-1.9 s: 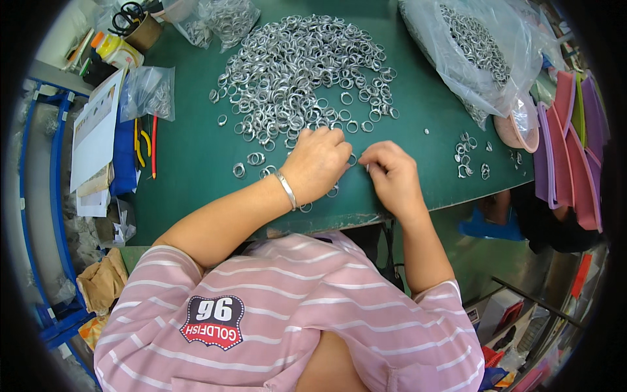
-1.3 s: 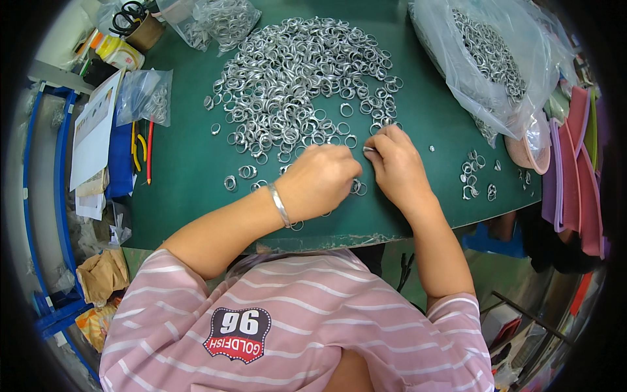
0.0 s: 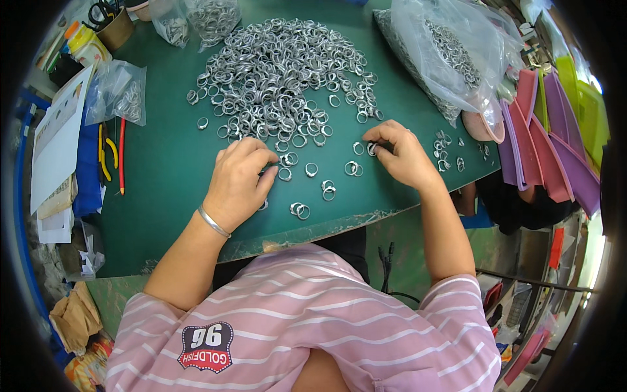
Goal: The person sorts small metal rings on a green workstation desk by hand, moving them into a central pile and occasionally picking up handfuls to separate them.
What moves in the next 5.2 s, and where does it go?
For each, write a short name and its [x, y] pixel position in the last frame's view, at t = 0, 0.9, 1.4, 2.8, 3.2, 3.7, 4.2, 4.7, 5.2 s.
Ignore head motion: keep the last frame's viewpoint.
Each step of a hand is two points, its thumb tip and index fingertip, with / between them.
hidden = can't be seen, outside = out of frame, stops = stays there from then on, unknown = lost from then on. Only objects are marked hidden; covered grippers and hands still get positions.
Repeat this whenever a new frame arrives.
silver ring: hidden hidden hidden hidden hidden [386, 147] [390, 154] [389, 165] [371, 157]
left hand: [271, 170]/[271, 162] [269, 172]/[271, 164] [270, 175]/[272, 165] [270, 176]/[273, 166] [270, 175]/[272, 164] [268, 172]/[271, 163] [379, 187]/[382, 181] [363, 223]/[373, 226] [350, 211]/[362, 213]
right hand: [375, 148]/[368, 139] [364, 139]/[365, 133] [356, 125]/[364, 114] [372, 126]/[380, 119] [359, 123]/[363, 112] [384, 153]/[385, 142] [401, 151]/[393, 141] [386, 168]/[384, 156] [368, 161]/[367, 152]

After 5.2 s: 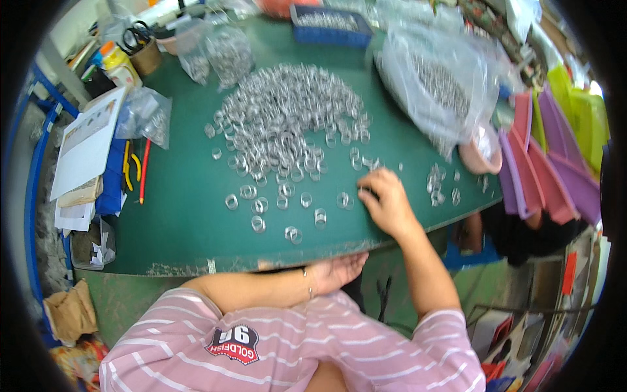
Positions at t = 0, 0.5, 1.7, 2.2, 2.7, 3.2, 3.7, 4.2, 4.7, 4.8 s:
handful of silver rings: hidden hidden hidden hidden hidden hidden hidden [367, 217] [339, 271] [338, 269]
silver ring: [363, 191] [384, 207] [370, 221] [366, 222] [362, 223] [362, 223] [359, 231] hidden hidden hidden
right hand: [361, 195]/[361, 186] [371, 211]/[381, 198] [370, 227]/[378, 222] [349, 199]/[354, 191] [357, 199]/[357, 195] [367, 207]/[360, 197] [364, 231]/[362, 222] [379, 216]/[374, 205] [347, 223]/[346, 210] [357, 204]/[358, 190]

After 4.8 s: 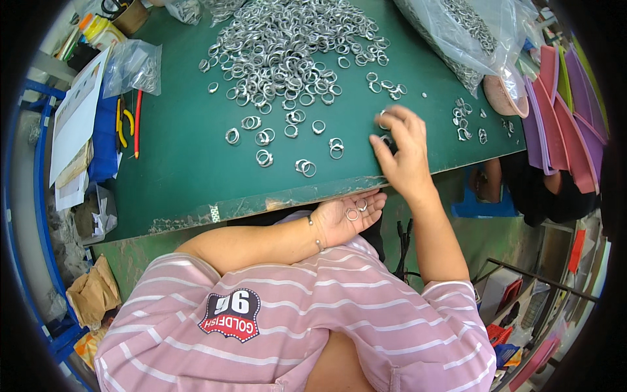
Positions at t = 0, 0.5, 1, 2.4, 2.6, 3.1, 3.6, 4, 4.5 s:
handful of silver rings: [357, 210] [336, 216] [308, 222] [318, 211] stops
silver ring: [318, 126] [318, 126] [318, 126] [305, 142] hidden hidden hidden hidden hidden
pair of silver rings: [232, 136] [232, 136] [232, 136] [232, 136] [232, 136] [232, 136] [233, 137] [249, 156] [252, 156]
left hand: [359, 184]/[374, 189] [335, 184]/[355, 187] [313, 193]/[330, 192] [316, 188]/[339, 189] [316, 187]/[339, 187] [318, 185]/[342, 187] [318, 187]/[340, 187] [320, 187]/[341, 187] [316, 184]/[341, 186]
right hand: [379, 135]/[380, 119] [330, 188]/[331, 179] [306, 211]/[298, 202] [297, 152]/[284, 136] [286, 162]/[271, 143] [272, 159]/[265, 123] [253, 150]/[237, 128] [266, 149]/[263, 142] [269, 155]/[256, 144]

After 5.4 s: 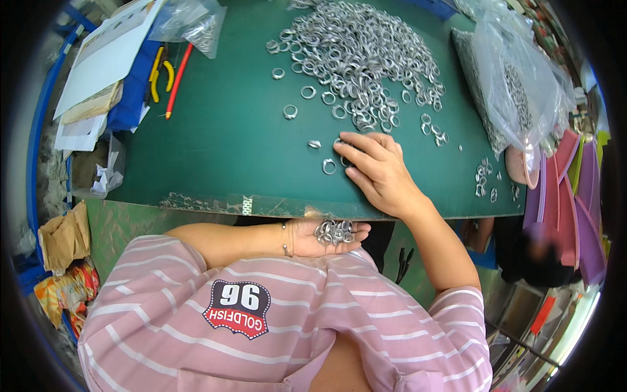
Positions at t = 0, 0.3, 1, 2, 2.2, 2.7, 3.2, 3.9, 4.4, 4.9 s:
left hand: [344, 208]/[363, 218] [345, 207]/[367, 218] [349, 205]/[369, 213] [343, 214]/[364, 215] [382, 215]/[402, 228] [487, 62]/[476, 64] [364, 150]/[379, 127] [342, 141]/[351, 134] [311, 146]/[317, 136] [316, 156]/[327, 137]
right hand: [350, 169]/[340, 145] [416, 173]/[414, 158] [367, 195]/[373, 178] [326, 244]/[323, 233] [356, 248]/[355, 238] [497, 120]/[498, 109] [372, 173]/[377, 144] [389, 181]/[395, 172] [390, 176]/[393, 169] [373, 164]/[379, 157]

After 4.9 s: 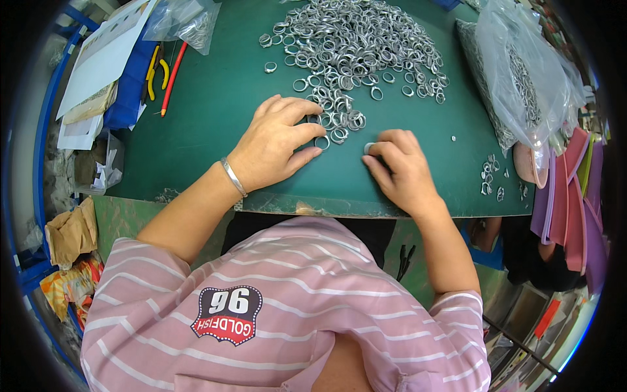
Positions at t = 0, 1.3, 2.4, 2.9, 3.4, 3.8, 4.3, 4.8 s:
left hand: [310, 150]/[321, 131] [302, 133]/[305, 123] [295, 126]/[302, 96] [292, 124]/[299, 96] [292, 124]/[298, 96] [293, 125]/[299, 97] [268, 125]/[271, 101] [271, 159]/[274, 142]
right hand: [370, 159]/[376, 152] [364, 132]/[370, 126] [355, 115]/[342, 95] [395, 138]/[388, 117] [361, 144]/[358, 125] [363, 149]/[359, 133] [344, 135]/[342, 127] [330, 151]/[324, 134]

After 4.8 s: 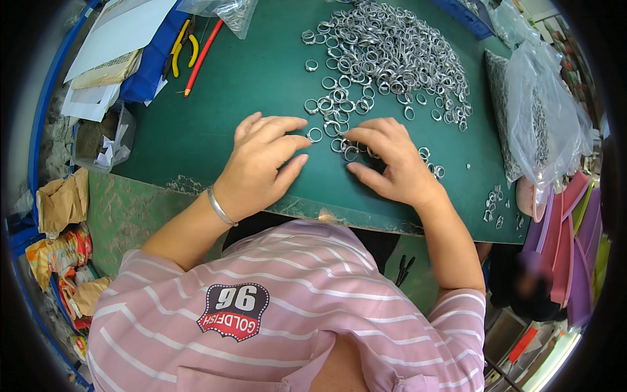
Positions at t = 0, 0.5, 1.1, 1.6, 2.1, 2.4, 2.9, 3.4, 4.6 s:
left hand: [300, 160]/[306, 144] [311, 157]/[317, 142] [301, 139]/[309, 126] [345, 116]/[357, 95] [339, 122]/[352, 104] [349, 120]/[359, 107] [386, 135]/[402, 119] [397, 141]/[426, 120] [397, 170]/[428, 150]
right hand: [357, 161]/[356, 144] [343, 149]/[351, 137] [354, 164]/[356, 150] [409, 119]/[414, 108] [407, 116]/[413, 104] [407, 114]/[412, 101] [426, 126]/[422, 108] [425, 163]/[414, 150] [441, 134]/[449, 124]

